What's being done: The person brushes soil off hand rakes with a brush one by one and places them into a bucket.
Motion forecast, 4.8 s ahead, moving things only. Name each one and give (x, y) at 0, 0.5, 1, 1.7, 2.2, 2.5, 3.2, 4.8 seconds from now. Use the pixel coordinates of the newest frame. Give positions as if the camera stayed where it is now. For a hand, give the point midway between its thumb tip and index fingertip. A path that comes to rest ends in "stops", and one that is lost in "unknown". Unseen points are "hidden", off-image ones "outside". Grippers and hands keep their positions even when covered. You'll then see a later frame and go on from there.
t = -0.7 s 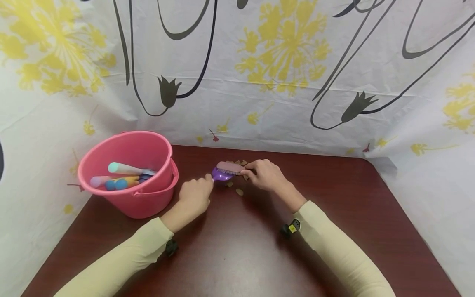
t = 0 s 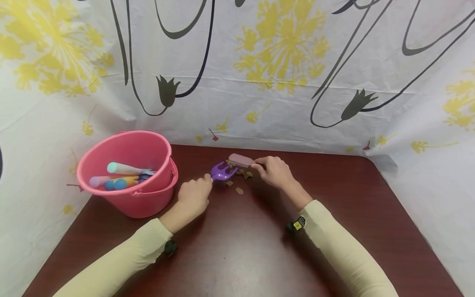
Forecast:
pink brush: (244, 161) (252, 160) (259, 165) (265, 170) (267, 170) (270, 169) (279, 169) (280, 172)
purple hand rake with pink handle: (215, 176) (213, 174) (209, 169) (207, 160) (197, 141) (175, 127) (111, 122) hidden
left hand: (211, 192) (209, 190) (205, 184) (202, 172) (190, 158) (168, 146) (103, 141) unknown
right hand: (256, 165) (264, 164) (272, 169) (278, 173) (280, 174) (284, 174) (292, 175) (293, 177)

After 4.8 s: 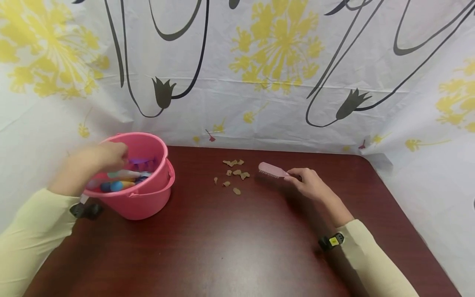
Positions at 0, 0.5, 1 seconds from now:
pink brush: (276, 172) (278, 173) (291, 176)
right hand: (289, 177) (292, 178) (304, 183)

